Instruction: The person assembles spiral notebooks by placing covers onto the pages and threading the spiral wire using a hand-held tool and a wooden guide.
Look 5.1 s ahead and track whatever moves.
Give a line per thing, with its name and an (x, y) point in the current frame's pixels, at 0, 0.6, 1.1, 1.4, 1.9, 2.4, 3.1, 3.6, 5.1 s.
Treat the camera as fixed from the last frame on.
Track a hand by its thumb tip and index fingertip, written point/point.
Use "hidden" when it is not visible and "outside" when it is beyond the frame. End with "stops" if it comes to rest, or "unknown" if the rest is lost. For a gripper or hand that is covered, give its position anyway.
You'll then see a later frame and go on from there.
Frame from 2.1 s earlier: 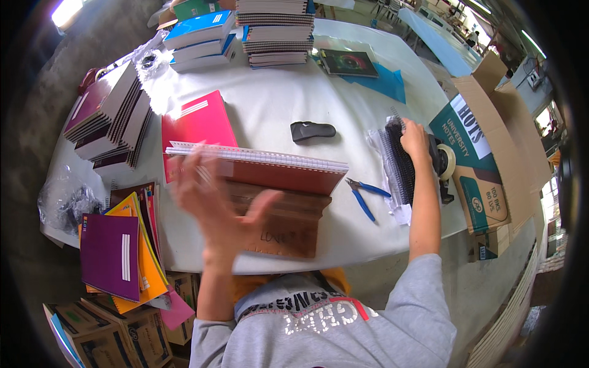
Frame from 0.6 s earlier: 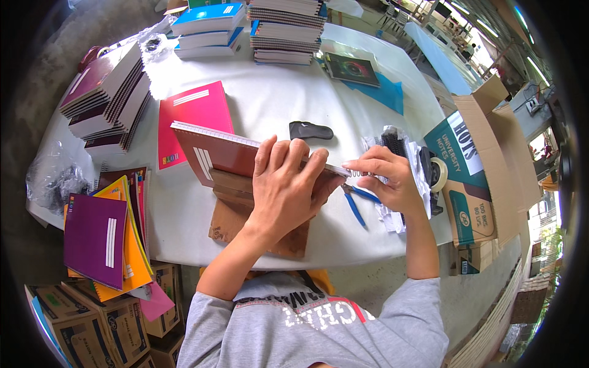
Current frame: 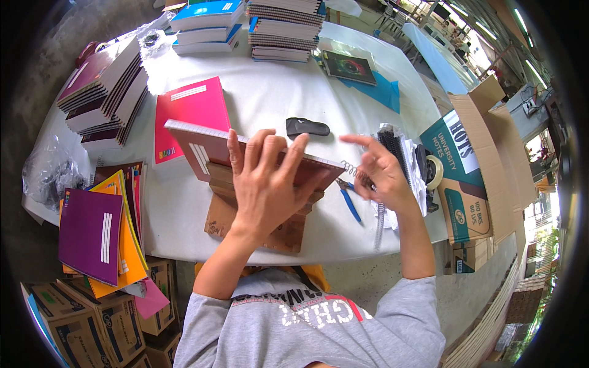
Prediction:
brown notebook: (241, 158) (243, 157) (247, 162) (240, 166) (240, 164) (236, 168) (241, 167) (238, 170) (260, 174)
black rubber threading tool: (306, 127) (306, 127) (303, 127) (300, 129) (347, 173) (360, 171) (334, 215) (381, 225) (312, 152)
black spiral coil: (370, 187) (366, 182) (360, 210) (362, 210) (364, 202) (365, 204) (356, 204) (351, 204) (353, 188)
wooden guide stand: (258, 213) (258, 213) (251, 218) (247, 218) (246, 219) stops
left hand: (318, 170)/(309, 141) (322, 176)/(298, 157) (310, 194)/(290, 173) (323, 196)/(293, 172) (325, 194)/(294, 176) (325, 189)/(300, 176) (323, 188)/(302, 173) (326, 196)/(300, 179) (283, 173)/(240, 144)
right hand: (360, 161)/(343, 158) (353, 175)/(344, 163) (318, 138)/(308, 124) (314, 139)/(308, 126) (349, 178)/(346, 171) (341, 203)/(341, 173) (351, 200)/(363, 195) (343, 206)/(371, 188) (320, 166)/(310, 157)

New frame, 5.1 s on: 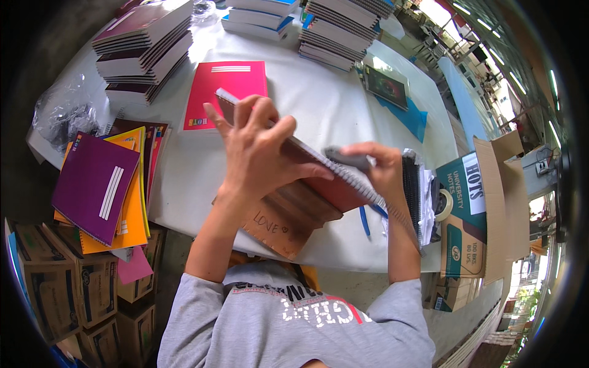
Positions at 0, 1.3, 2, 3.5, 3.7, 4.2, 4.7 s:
brown notebook: (299, 167) (313, 157) (305, 160) (270, 159) (282, 161) (277, 160) (283, 161)
black rubber threading tool: (350, 159) (297, 109) (284, 83) (346, 138) stops
blue-handled pliers: (366, 217) (366, 217) (366, 217) (387, 230) (358, 272) (336, 263) (326, 264)
black spiral coil: (382, 202) (326, 147) (312, 146) (321, 182) (333, 187) (327, 187) (329, 194)
left hand: (321, 172)/(287, 133) (294, 139)/(254, 95) (285, 140)/(237, 86) (291, 219)/(309, 211) (296, 224)/(319, 214) (291, 225)/(315, 214) (287, 226)/(301, 217)
right hand: (356, 175)/(350, 163) (313, 117)/(305, 103) (280, 97)/(263, 82) (366, 233)/(374, 221) (335, 270)/(361, 243) (309, 259)/(324, 236) (308, 271)/(305, 251)

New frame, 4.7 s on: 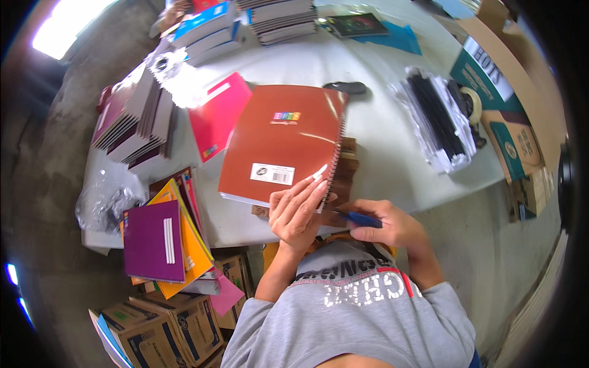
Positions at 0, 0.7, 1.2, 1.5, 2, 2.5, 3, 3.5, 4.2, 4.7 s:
brown notebook: (285, 144) (142, 250) (150, 250) stops
pink notebook: (217, 115) (217, 115) (217, 115) (223, 116) (232, 108) (223, 110) (225, 92) (225, 191) (292, 192) (260, 88)
blue-handled pliers: (359, 218) (378, 142) (359, 159) stops
black spiral coil: (338, 150) (130, 282) (155, 286) stops
left hand: (316, 198)/(320, 183) (163, 266)/(160, 273) (197, 200)/(171, 194) (228, 144)/(205, 151) (248, 149)/(220, 144) (252, 132)/(222, 130) (246, 145)/(216, 143) (196, 182)/(151, 171) (266, 196)/(241, 186) (239, 145)/(225, 132)
right hand: (354, 232)/(345, 214) (386, 148)/(391, 127) (295, 90)/(296, 86) (259, 96)/(268, 100) (271, 93)/(276, 87) (260, 94)/(262, 84) (255, 72)/(253, 60) (306, 144)/(267, 129) (343, 201)/(354, 189) (338, 117)/(348, 93)

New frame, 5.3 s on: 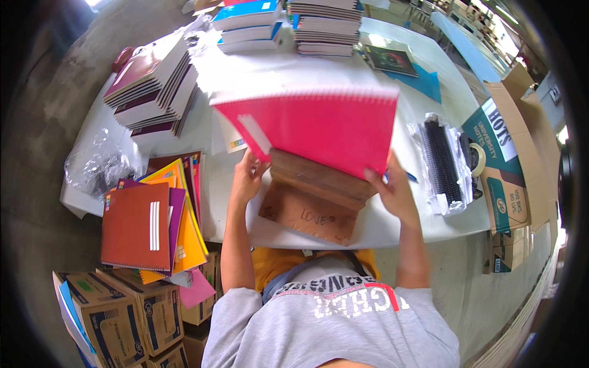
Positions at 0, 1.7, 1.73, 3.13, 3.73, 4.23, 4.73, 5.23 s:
pink notebook: (315, 129) (320, 142) (319, 143) (313, 160) (319, 153) stops
black rubber threading tool: (366, 117) (366, 117) (366, 117) (417, 167) (446, 174) (417, 209) (442, 165) (458, 182)
black spiral coil: hidden (417, 168) (414, 167) (433, 200) (432, 192) (419, 175) (425, 188) (429, 200)
left hand: (263, 163)/(260, 149) (400, 178)/(391, 134) (399, 179)/(391, 134) (389, 179)/(356, 167) (390, 173)/(368, 160) (393, 176)/(365, 162) (390, 180)/(365, 167) (384, 185)/(359, 169)
right hand: (368, 169)/(374, 149) (414, 174)/(404, 164) (412, 172)/(405, 159) (408, 155)/(405, 158) (409, 177)/(419, 156) (409, 188)/(425, 177) (431, 173)/(423, 169) (412, 184)/(409, 177)

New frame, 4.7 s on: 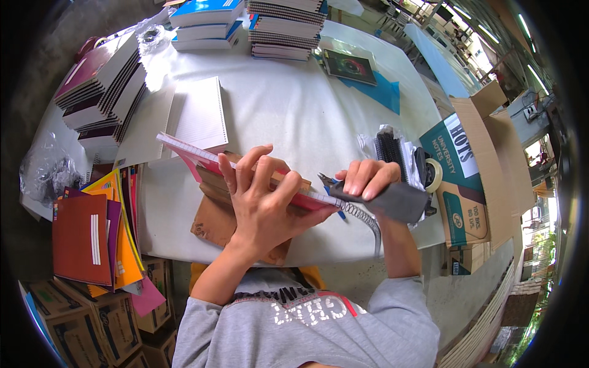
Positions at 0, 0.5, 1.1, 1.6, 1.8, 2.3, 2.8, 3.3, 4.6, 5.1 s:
pink notebook: (244, 175) (245, 178) (245, 176) (280, 174) (275, 169) (289, 172) (279, 163) (273, 166) (242, 169) (232, 160)
black rubber threading tool: (387, 199) (404, 218) (336, 158) (362, 145) (333, 130) (290, 139) (238, 121) (240, 109) (312, 122) (312, 122)
blue-handled pliers: (333, 191) (333, 191) (333, 191) (333, 191) (333, 191) (333, 191) (333, 191) (333, 191) (312, 253) (317, 239)
black spiral coil: (366, 219) (370, 232) (363, 217) (336, 187) (326, 181) (301, 173) (278, 155) (279, 160) (303, 182) (280, 174)
left hand: (328, 206)/(298, 192) (321, 212)/(292, 193) (315, 205)/(277, 143) (275, 171)/(228, 142) (269, 173)/(225, 143) (258, 163)/(215, 135) (244, 149)/(179, 112) (207, 134)/(185, 125) (270, 233)/(286, 215) (234, 215)/(230, 206)
right hand: (374, 203)/(365, 198) (352, 213)/(348, 206) (329, 173)/(319, 164) (312, 160)/(307, 155) (295, 143)/(286, 136) (272, 133)/(259, 124) (247, 125)/(235, 114) (258, 111)/(245, 103) (300, 265)/(306, 244) (328, 246)/(322, 224)

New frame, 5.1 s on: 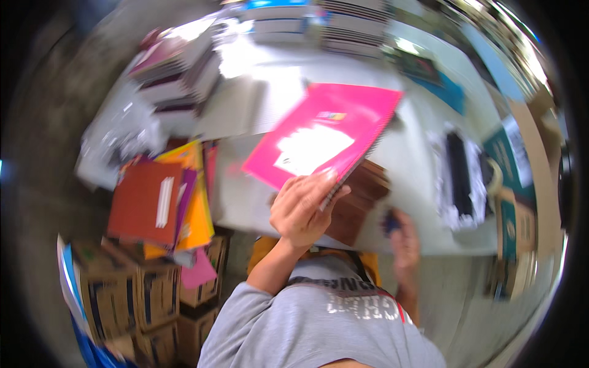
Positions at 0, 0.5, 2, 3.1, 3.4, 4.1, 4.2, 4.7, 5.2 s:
pink notebook: (322, 136) (142, 188) (156, 195) stops
white notebook with clear cover: (274, 97) (274, 97) (284, 100) (289, 97) (285, 100) (281, 99) (282, 99) (286, 95) (274, 67)
blue-handled pliers: (391, 222) (421, 163) (409, 185) hidden hidden hidden hidden hidden hidden
black spiral coil: (370, 150) (116, 218) (133, 229) stops
left hand: (325, 182)/(326, 171) (146, 232)/(142, 240) (245, 119)/(227, 115) (274, 126)/(256, 113) (245, 120)/(229, 111) (250, 119)/(241, 114) (249, 119)/(238, 113) (247, 103)/(248, 105) (254, 112)/(256, 93)
right hand: (400, 229)/(395, 209) (420, 169)/(423, 155) (322, 92)/(318, 89) (316, 91)/(320, 87) (313, 94)/(316, 89) (310, 93)/(315, 88) (310, 93)/(315, 88) (310, 95)/(314, 91) (314, 64)/(309, 59)

